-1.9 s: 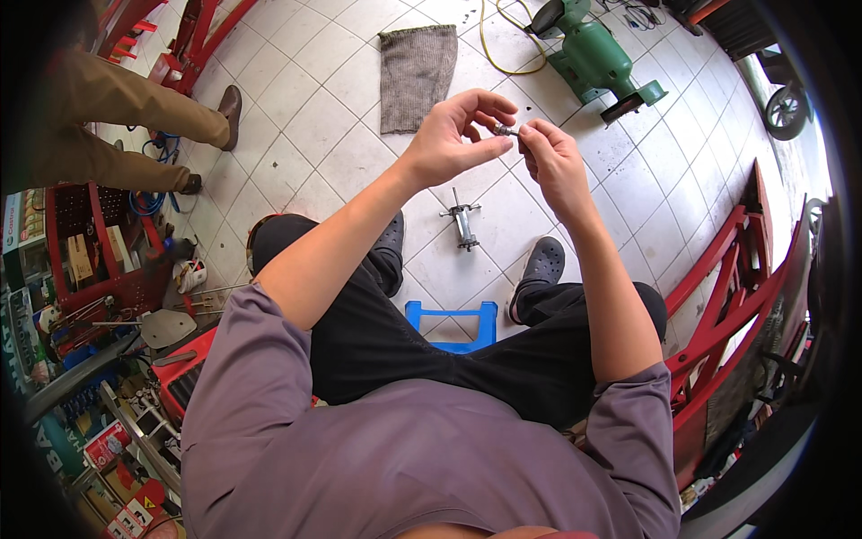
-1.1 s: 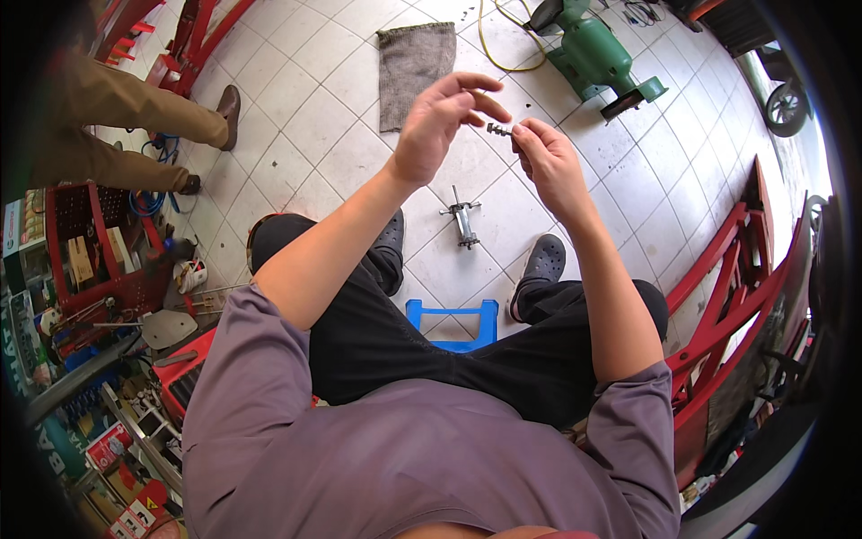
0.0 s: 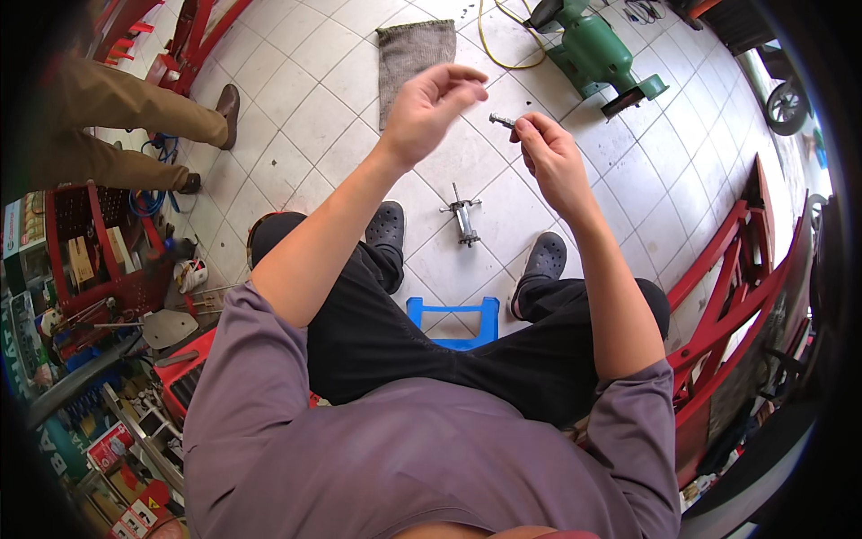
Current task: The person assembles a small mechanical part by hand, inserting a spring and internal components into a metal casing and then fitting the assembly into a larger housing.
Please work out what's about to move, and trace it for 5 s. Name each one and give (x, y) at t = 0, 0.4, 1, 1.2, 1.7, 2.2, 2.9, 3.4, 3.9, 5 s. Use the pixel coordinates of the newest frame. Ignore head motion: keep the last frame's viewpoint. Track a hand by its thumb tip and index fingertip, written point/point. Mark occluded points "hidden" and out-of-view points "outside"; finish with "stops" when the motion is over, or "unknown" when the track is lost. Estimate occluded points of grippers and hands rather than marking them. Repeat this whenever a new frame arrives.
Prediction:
small steel bolt with nut: (502, 121) (513, 121) (508, 111) (510, 109) (512, 110) (510, 105) (511, 106) (511, 105) (516, 122) (515, 124)
left hand: (472, 87)/(484, 81) (495, 116)/(502, 106) (489, 102)/(495, 95) (489, 102)/(495, 94) (492, 104)/(495, 95) (491, 99)/(493, 92) (487, 99)/(493, 93) (485, 98)/(493, 93) (504, 120)/(504, 118) (505, 134)/(500, 124)
right hand: (518, 121)/(509, 141) (529, 120)/(507, 116) (534, 120)/(512, 119) (538, 116)/(520, 126) (544, 120)/(527, 133) (543, 119)/(521, 116) (544, 121)/(525, 123) (553, 112)/(534, 120) (529, 110)/(526, 142) (528, 112)/(530, 145)

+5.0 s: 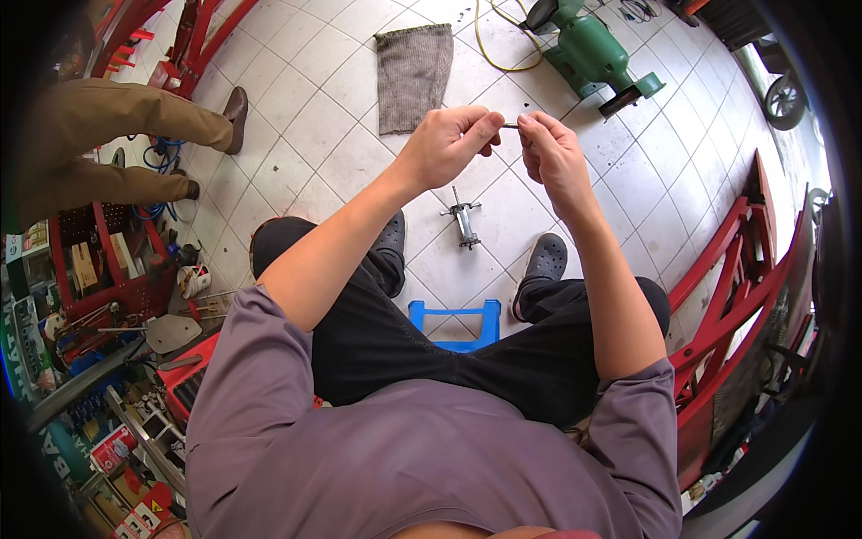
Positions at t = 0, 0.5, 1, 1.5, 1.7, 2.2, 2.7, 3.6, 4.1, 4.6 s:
left hand: (501, 136)/(497, 126) (506, 124)/(499, 127) (502, 131)/(497, 129) (501, 137)/(495, 140) (505, 125)/(497, 137) (502, 135)/(494, 139) (501, 137)/(495, 132) (502, 126)/(499, 141) (496, 112)/(500, 133) (502, 121)/(497, 122)

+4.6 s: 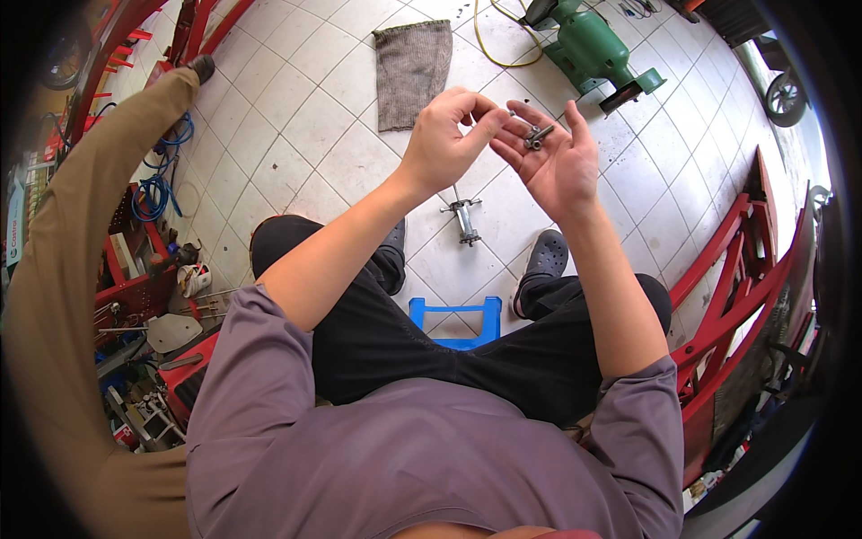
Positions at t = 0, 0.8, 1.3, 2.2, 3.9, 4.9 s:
cylindrical metal housing with shaft: (465, 220) (465, 220) (465, 220) (459, 218) (425, 116) (430, 113)
bunch of small bolts: (537, 137) (526, 146) (530, 145) (570, 142) (484, 199) (476, 201)
left hand: (501, 118)/(496, 119) (506, 159)/(516, 134) (512, 149)/(508, 120) (471, 227)/(444, 227) (424, 46)/(428, 59) (431, 44)/(438, 57)
right hand: (571, 102)/(510, 108) (571, 108)/(501, 116) (534, 113)/(505, 116) (551, 95)/(539, 109) (490, 209)/(486, 203) (477, 208)/(480, 204)

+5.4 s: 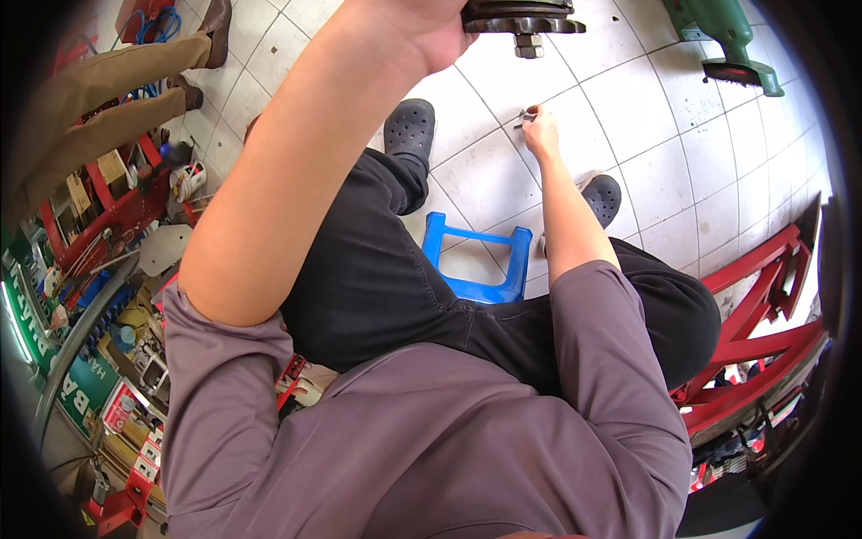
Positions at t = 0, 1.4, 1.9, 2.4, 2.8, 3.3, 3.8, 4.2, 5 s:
cylindrical metal housing with shaft: (521, 13) (527, 17) (568, 61) (582, 73) (574, 48) (566, 43) (557, 41) stops
long dark bolt: hidden hidden hidden (619, 69) (607, 54) stops
left hand: outside outside (618, 77)/(603, 55) (601, 107)/(580, 75) (593, 76)/(558, 49) (587, 71)/(551, 46) (578, 68)/(540, 44) stops
right hand: (527, 121)/(528, 110) (548, 123)/(550, 105) (655, 4)/outside (654, 85)/(632, 131) (640, 60)/(624, 94) (635, 73)/(631, 79) (639, 68)/(629, 79) (629, 71)/(628, 78) (631, 72)/(625, 81)

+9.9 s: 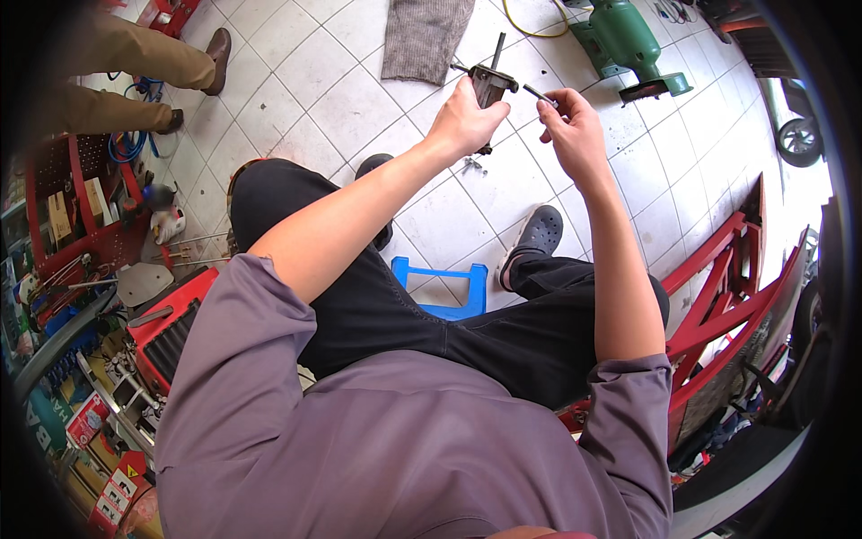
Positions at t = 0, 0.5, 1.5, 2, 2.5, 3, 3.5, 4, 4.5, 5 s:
cylindrical metal housing with shaft: (488, 92) (493, 113) (511, 103) stops
long dark bolt: (539, 94) (583, 115) hidden hidden hidden hidden hidden hidden (585, 141) (574, 125)
left hand: (503, 107)/(481, 95) (521, 113)/(511, 107) (536, 134)/(524, 95) (530, 135)/(524, 88) stops
right hand: (540, 97)/(539, 104) (580, 100)/(569, 93) (557, 82)/(553, 116) (568, 85)/(566, 128) (565, 94)/(558, 120) (569, 93)/(558, 113) (563, 95)/(559, 115) (563, 92)/(560, 120) (567, 91)/(568, 116) (561, 96)/(562, 123)

